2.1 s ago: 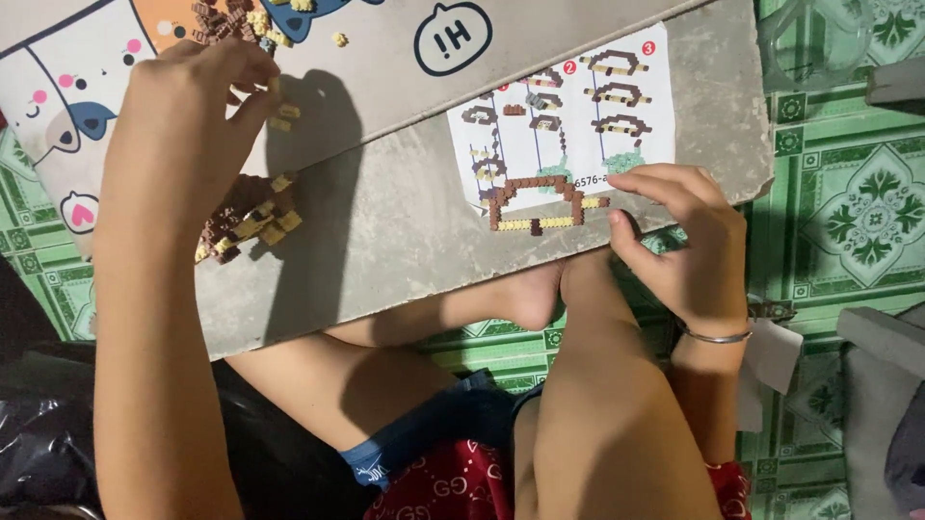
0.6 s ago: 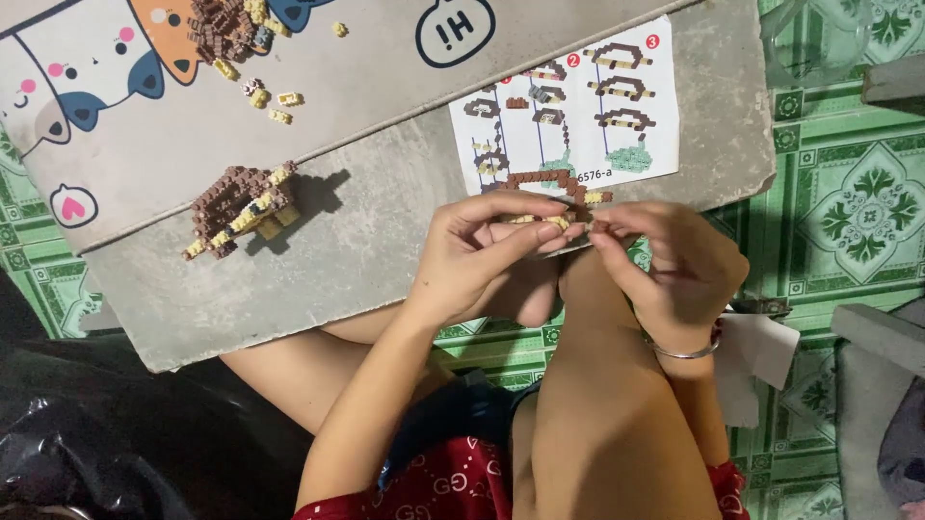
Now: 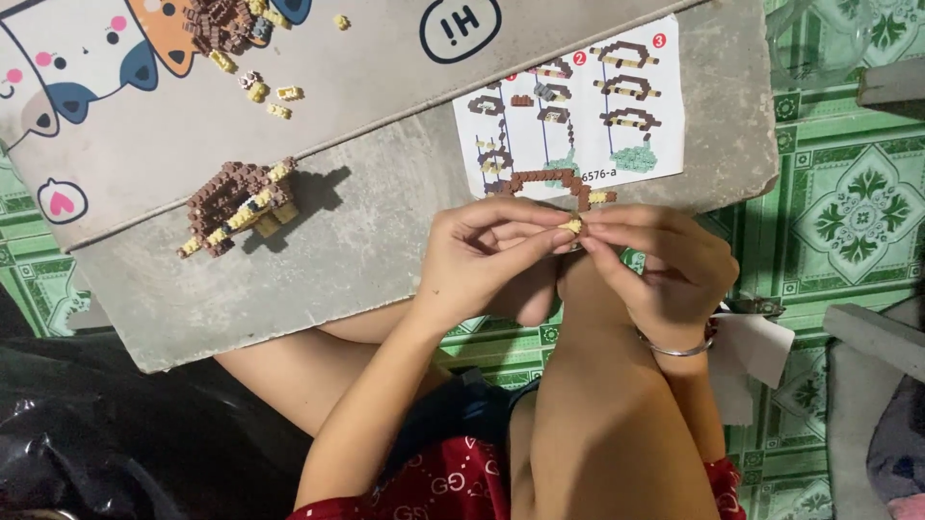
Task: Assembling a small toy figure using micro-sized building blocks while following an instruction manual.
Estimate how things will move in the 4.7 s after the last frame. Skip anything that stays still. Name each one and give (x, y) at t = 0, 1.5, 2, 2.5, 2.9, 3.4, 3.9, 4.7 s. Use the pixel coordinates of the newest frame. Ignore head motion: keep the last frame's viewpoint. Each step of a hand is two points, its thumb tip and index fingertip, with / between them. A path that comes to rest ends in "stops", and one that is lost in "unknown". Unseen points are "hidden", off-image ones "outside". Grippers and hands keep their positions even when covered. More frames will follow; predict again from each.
left hand: (566, 240)/(562, 214) (563, 240)/(560, 215) (563, 240)/(560, 215) (563, 240)/(560, 215) (564, 240)/(561, 215) (565, 243)/(566, 217) (574, 241)/(571, 204) (454, 192)/(468, 171)
right hand: (582, 230)/(590, 230) (581, 225)/(588, 224) (584, 228)/(592, 228) (584, 227)/(591, 224) (583, 228)/(591, 226) (584, 222)/(586, 225) (577, 232)/(584, 226) (525, 231)/(537, 172)

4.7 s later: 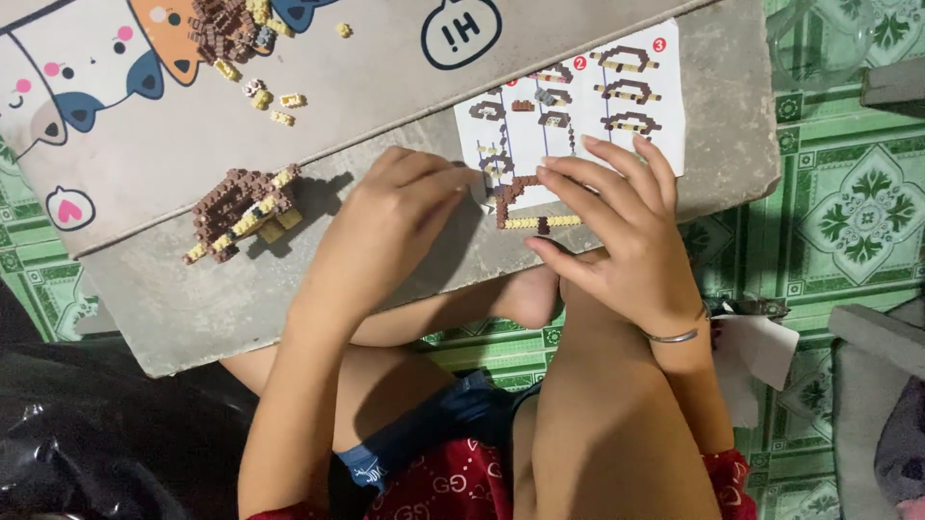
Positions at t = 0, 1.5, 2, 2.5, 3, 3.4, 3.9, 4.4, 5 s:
brown and yellow block arch: (535, 204) (563, 201) (569, 202) (569, 204) (572, 202) (574, 205) (581, 204) (580, 203) (586, 210)
left hand: (456, 197)/(470, 177) (506, 209)/(515, 187) (504, 209)/(515, 189) (502, 210)/(516, 193) (504, 210)/(516, 194) (508, 214)/(516, 195) (507, 213)/(515, 195) (500, 221)/(517, 196) (306, 231)/(204, 180)
right hand: (527, 236)/(538, 177) (533, 215)/(543, 168) (532, 216)/(544, 167) (532, 216)/(545, 168) (533, 217)/(545, 167) (533, 216)/(544, 167) (535, 215)/(546, 167) (538, 216)/(550, 164) (568, 233)/(581, 177)

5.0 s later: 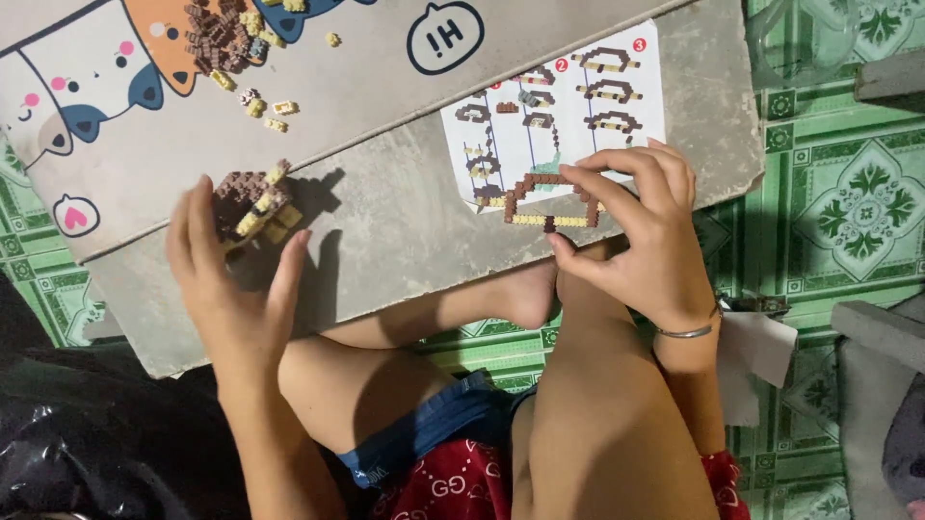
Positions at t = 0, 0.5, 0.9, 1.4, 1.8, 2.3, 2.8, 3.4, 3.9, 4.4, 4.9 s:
brown and yellow block figure: (254, 208) (445, 215) (431, 217) (431, 217) (431, 217) (425, 222) (425, 215) (431, 218) (447, 234) (466, 246) (467, 248)
brown and yellow block arch: (551, 201) (569, 225) (547, 252) (435, 224) (428, 223) (426, 224) (424, 223) (430, 222) (444, 243) hidden hidden
small yellow block: (494, 202) (514, 226) (486, 263) (374, 238) (370, 240) (368, 240) (366, 235) hidden hidden hidden hidden
tiny brown block: (481, 202) (502, 226) (475, 264) (361, 243) hidden hidden hidden hidden hidden hidden hidden
left hand: (298, 232)/(198, 184) (458, 243)/(413, 184) (377, 251)/(332, 197) (327, 245)/(333, 205) (391, 265)/(368, 229) (399, 259)/(391, 240) (396, 259)/(388, 237) (401, 270)/(376, 227) (432, 255)/(422, 195) (455, 285)/(429, 221) (456, 287)/(429, 235)
right hand: (552, 229)/(561, 173) (563, 262)/(580, 198) (543, 288)/(553, 215) (442, 247)/(432, 182) (431, 249)/(418, 181) (429, 246)/(411, 187) (462, 235)/(445, 229) (458, 265)/(463, 202) (462, 256)/(453, 207) (475, 287)/(466, 238) (475, 277)/(462, 244)

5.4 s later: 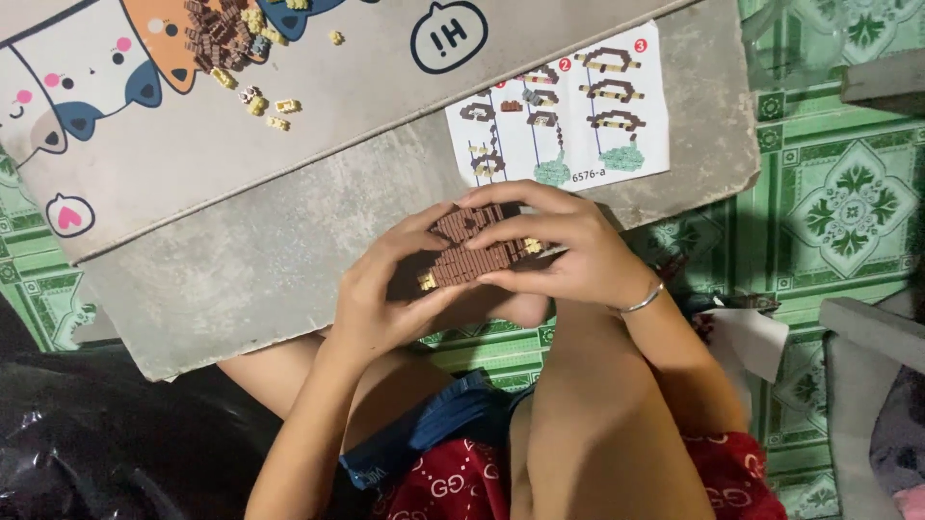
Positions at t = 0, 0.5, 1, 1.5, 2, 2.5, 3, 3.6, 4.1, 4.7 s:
brown and yellow block figure: (476, 244) (470, 251) (465, 252) (473, 249) (472, 256) (467, 253) (468, 257) (472, 262) (471, 259) (469, 256)
left hand: (473, 284)/(446, 245) (467, 285)/(455, 260) (462, 282)/(446, 267) (468, 286)/(448, 256) (480, 307)/(442, 224) (463, 295)/(451, 270) (463, 297)/(452, 275) (477, 300)/(472, 281) (473, 296)/(468, 274) (475, 292)/(466, 274)
right hand: (484, 278)/(472, 244) (486, 278)/(475, 248) (484, 280)/(469, 249) (488, 279)/(477, 249) (509, 280)/(480, 195) (501, 279)/(470, 201) (503, 284)/(474, 206) (497, 293)/(471, 220) (488, 295)/(467, 217) (489, 291)/(466, 214)

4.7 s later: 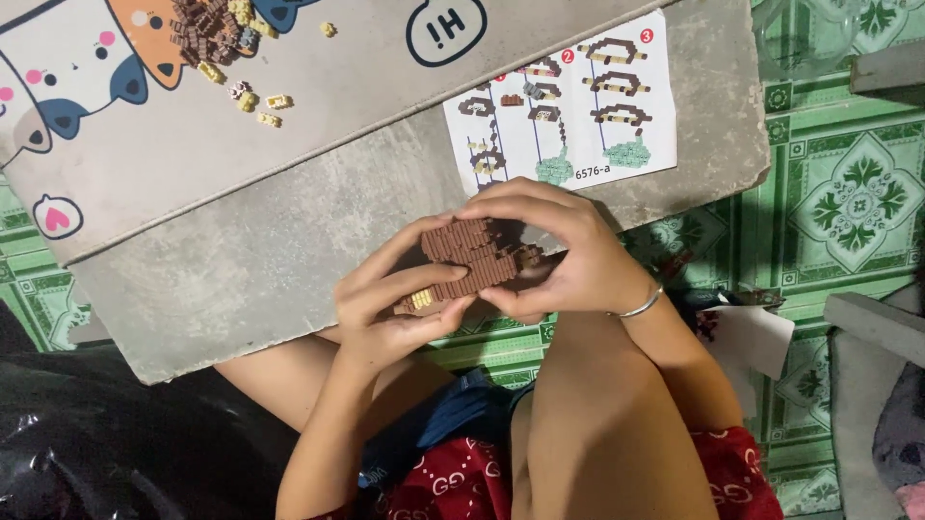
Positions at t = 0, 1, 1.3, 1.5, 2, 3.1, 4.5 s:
brown and yellow block figure: (467, 257) (491, 239) (494, 238) (491, 253) (490, 270) (488, 262) (515, 259)
brown and yellow block arch: hidden hidden hidden (496, 266) (486, 251) (485, 244) hidden
left hand: (474, 294)/(464, 275) (449, 293)/(430, 275) (453, 302)/(415, 232) (481, 306)/(411, 213) (470, 307)/(453, 255) (467, 302)/(440, 251) (527, 293)/(515, 268)
right hand: (488, 292)/(464, 214) (506, 276)/(497, 192) (512, 275)/(502, 188) (517, 253)/(499, 178) (556, 202)/(507, 190) (519, 298)/(533, 240) (515, 300)/(534, 252)

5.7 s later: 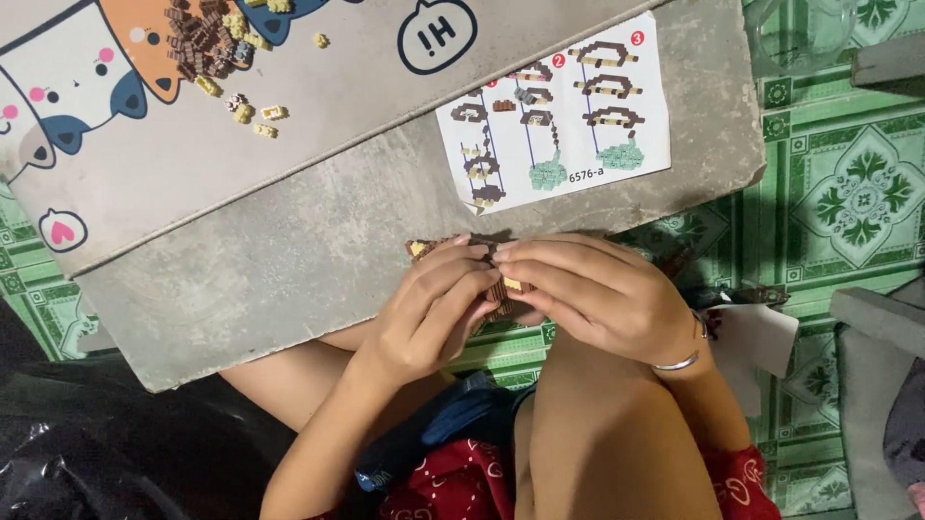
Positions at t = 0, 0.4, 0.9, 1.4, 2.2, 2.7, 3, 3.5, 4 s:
brown and yellow block figure: (488, 274) (471, 260) (473, 281) (470, 283) (458, 278) (455, 274) (401, 243) (401, 267) (410, 250)
brown and yellow block arch: hidden hidden hidden hidden hidden (439, 274) (401, 235) (396, 271) (408, 245)
left hand: (496, 302)/(487, 272) (495, 312)/(492, 294) (482, 295)/(480, 287) (487, 310)/(449, 290) (483, 312)/(433, 284) (445, 307)/(434, 303) (477, 283)/(422, 245) (399, 319)/(413, 317) (326, 335)/(365, 326)
right hand: (523, 292)/(508, 263) (505, 302)/(504, 269) (498, 319)/(497, 291) (480, 332)/(485, 277) (471, 325)/(468, 276) (467, 323)/(476, 275) (466, 321)/(453, 225) (450, 302)/(418, 245) (452, 276)/(436, 207)

